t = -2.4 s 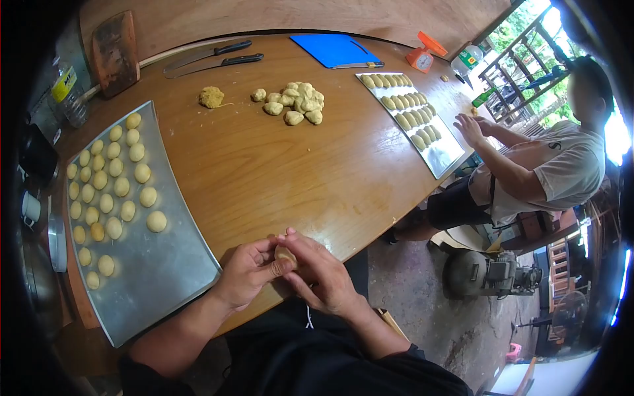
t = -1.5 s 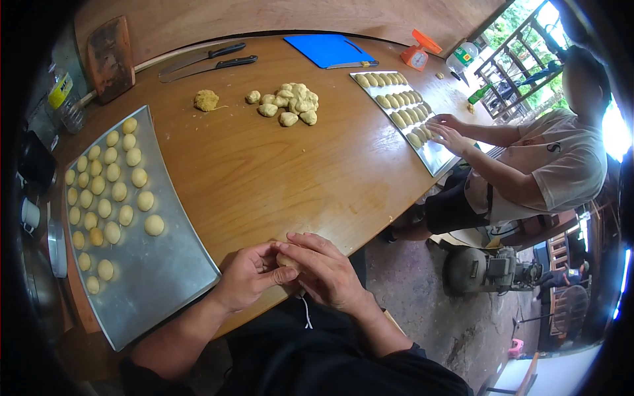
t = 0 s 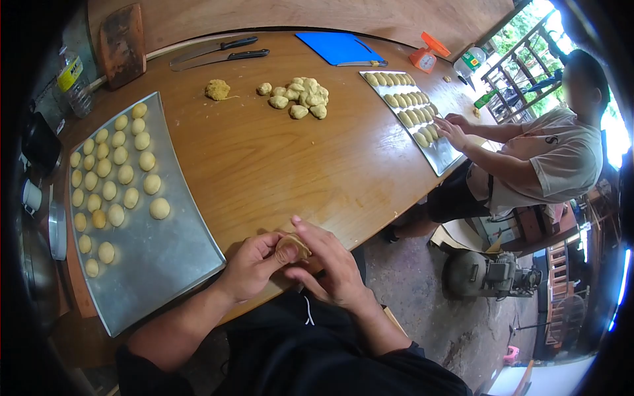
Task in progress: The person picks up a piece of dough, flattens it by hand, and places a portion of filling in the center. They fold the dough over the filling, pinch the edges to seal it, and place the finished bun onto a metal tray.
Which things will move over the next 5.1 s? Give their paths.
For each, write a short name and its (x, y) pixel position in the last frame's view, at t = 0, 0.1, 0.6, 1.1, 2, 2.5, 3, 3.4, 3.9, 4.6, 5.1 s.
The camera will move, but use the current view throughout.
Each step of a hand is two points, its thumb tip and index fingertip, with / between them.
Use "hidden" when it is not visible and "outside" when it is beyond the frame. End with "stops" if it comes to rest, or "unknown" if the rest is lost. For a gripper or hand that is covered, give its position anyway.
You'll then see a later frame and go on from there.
filled dough bun: (292, 247) (295, 248) (287, 241) (298, 246) (301, 254) (302, 247) (317, 172) hidden hidden hidden hidden
left hand: (292, 248)/(305, 247) (290, 245)/(308, 247) (295, 255)/(299, 229) (290, 247)/(303, 242) (289, 251)/(306, 252) (287, 247)/(306, 244) (292, 256)/(298, 219) (301, 273)/(316, 256) (302, 272)/(314, 258) (301, 271)/(314, 259) (303, 279)/(316, 266)
right hand: (286, 273)/(287, 230) (292, 264)/(295, 225) (290, 268)/(291, 221) (297, 261)/(300, 219) (301, 261)/(298, 227) (300, 260)/(298, 227) (309, 181)/(316, 160) (268, 171)/(268, 151) (256, 199)/(246, 179) (249, 200)/(243, 178) (276, 174)/(273, 153)

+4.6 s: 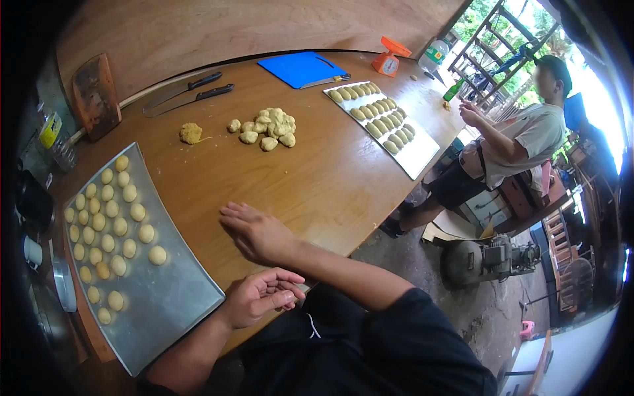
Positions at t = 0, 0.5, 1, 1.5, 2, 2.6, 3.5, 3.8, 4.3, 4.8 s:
left hand: (290, 294)/(301, 281) (293, 301)/(304, 287) (294, 301)/(303, 287) (295, 301)/(304, 287) (297, 315)/(309, 298) stops
right hand: (235, 236)/(226, 217) (255, 208)/(249, 190) (239, 231)/(230, 216) (256, 210)/(254, 194) (234, 217)/(228, 201) (240, 198)/(238, 187) (250, 219)/(245, 203) (249, 218)/(242, 201) (254, 199)/(253, 186) (242, 210)/(236, 196)

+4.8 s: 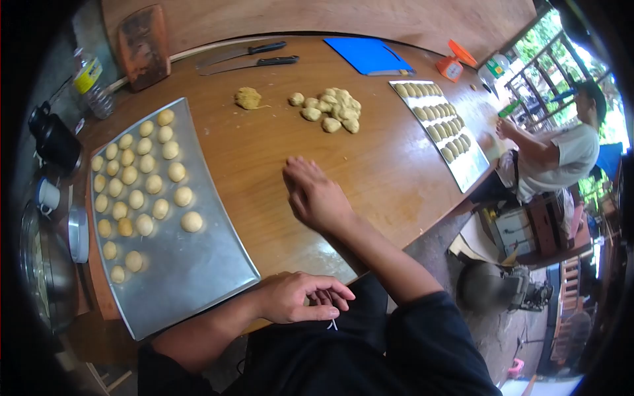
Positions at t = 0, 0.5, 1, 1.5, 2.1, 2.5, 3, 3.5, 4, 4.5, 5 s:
right hand: (295, 190)/(292, 174) (308, 194)/(305, 173) (292, 180)/(286, 158) (302, 204)/(297, 184) (286, 167)/(282, 156) (286, 184)/(276, 169) (301, 191)/(296, 174) (290, 177)/(281, 157) (292, 193)/(284, 181) (304, 173)/(300, 153) (299, 187)/(288, 174)

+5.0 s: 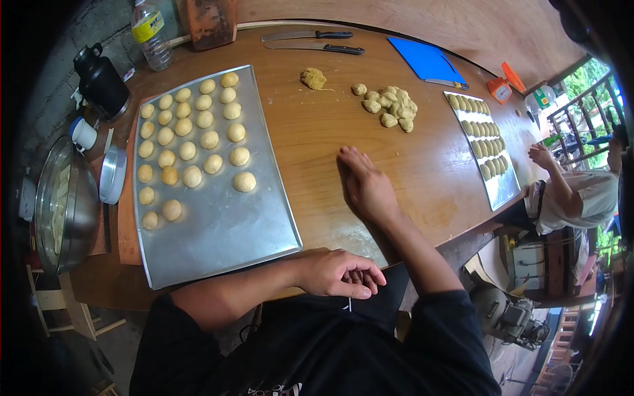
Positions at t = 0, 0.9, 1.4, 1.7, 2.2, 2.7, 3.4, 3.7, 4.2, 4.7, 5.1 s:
filled dough bun: hidden (388, 185) (394, 196) (385, 201) (381, 209) (356, 185) (199, 204) stops
left hand: (369, 296)/(381, 284) (379, 276)/(390, 256) (377, 216)/(390, 192) (380, 207)/(389, 185) (384, 217)/(383, 201) (368, 195)/(364, 173) (211, 216)/(195, 193) (216, 233)/(197, 199) (183, 231)/(176, 207) (295, 133)/(302, 110) (371, 98)/(374, 71)
right hand: (354, 170)/(346, 157) (429, 113)/(416, 113) (424, 119)/(414, 120) (423, 120)/(414, 120) (421, 120)/(409, 121) (395, 128)/(390, 131) (386, 129)/(380, 133) (386, 129)/(379, 134) (387, 127)/(380, 131) (392, 116)/(387, 119) (420, 108)/(415, 111)

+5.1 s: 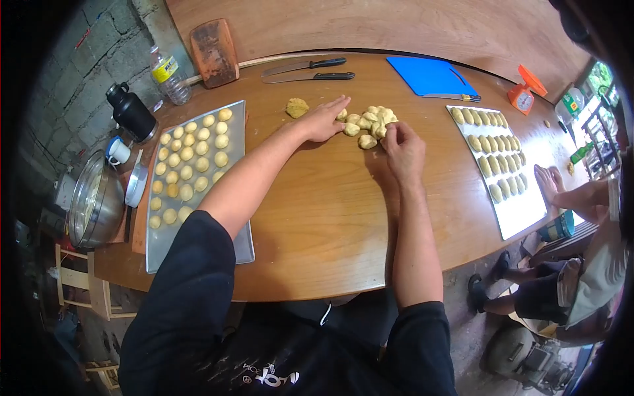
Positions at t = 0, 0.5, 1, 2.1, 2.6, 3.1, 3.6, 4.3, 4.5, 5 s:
pale dough piece: (352, 129) (353, 129) (327, 142) (278, 185) (275, 187) (282, 184) (282, 185) (291, 196) stops
left hand: (346, 121)/(348, 93) (356, 134)/(342, 122) (329, 155)/(327, 136) (259, 187)/(266, 172) (250, 178)/(261, 176) (267, 192)/(270, 175) (264, 185)/(270, 176) (266, 193)/(280, 186) stops
right hand: (392, 124)/(390, 128) (387, 124)/(386, 130) (331, 149)/(331, 143) (276, 178)/(272, 173) (271, 192)/(269, 179) (277, 173)/(275, 174) (297, 146)/(291, 158) (291, 113)/(291, 100) (290, 109)/(292, 100) (293, 107)/(295, 101)

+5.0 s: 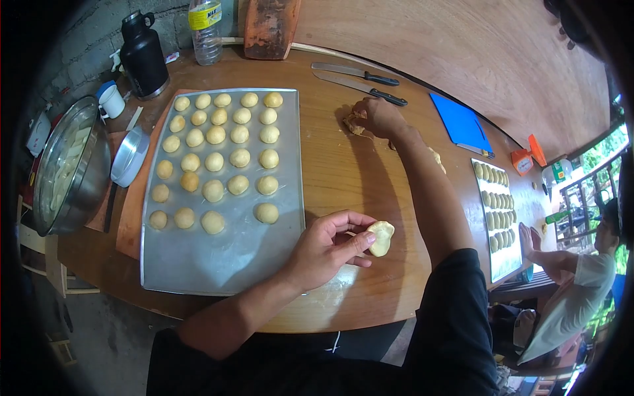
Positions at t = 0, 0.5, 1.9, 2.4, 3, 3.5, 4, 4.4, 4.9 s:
pale dough piece: (379, 238) (379, 238) (365, 220) (372, 235) (378, 248) (373, 246) (376, 248) stops
small portion of yellow-brown filling: hidden (356, 118) (379, 110) (387, 236) (385, 246) stops
left hand: (373, 235)/(380, 228) (371, 233)/(378, 226) (359, 221)/(364, 207) (362, 234)/(375, 219) (374, 245)/(384, 229) (375, 252)/(379, 231) (365, 240)/(380, 234) (370, 247)/(385, 241) (361, 236)/(383, 234)
right hand: (356, 121)/(357, 114) (355, 118)/(356, 116) (380, 106)/(379, 105) (387, 242)/(391, 231) (392, 262)/(395, 246) (387, 260)/(392, 249) (395, 275)/(391, 246) (404, 275)/(399, 242) (401, 284)/(398, 252)

